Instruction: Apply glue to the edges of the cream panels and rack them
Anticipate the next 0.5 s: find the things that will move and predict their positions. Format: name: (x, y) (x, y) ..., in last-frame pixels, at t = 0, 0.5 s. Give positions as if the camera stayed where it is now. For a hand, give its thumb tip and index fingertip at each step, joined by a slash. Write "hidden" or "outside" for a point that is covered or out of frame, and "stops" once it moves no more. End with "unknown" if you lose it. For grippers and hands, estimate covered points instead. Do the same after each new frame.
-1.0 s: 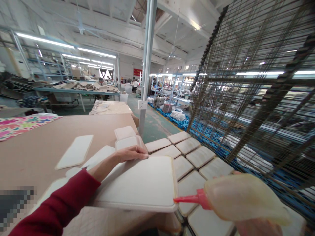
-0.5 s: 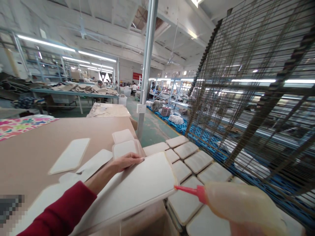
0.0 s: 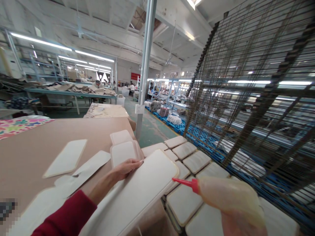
glue squeeze bottle with red nozzle: (226, 195) (220, 192)
right hand: (235, 203)/(235, 192) (225, 197)/(232, 192)

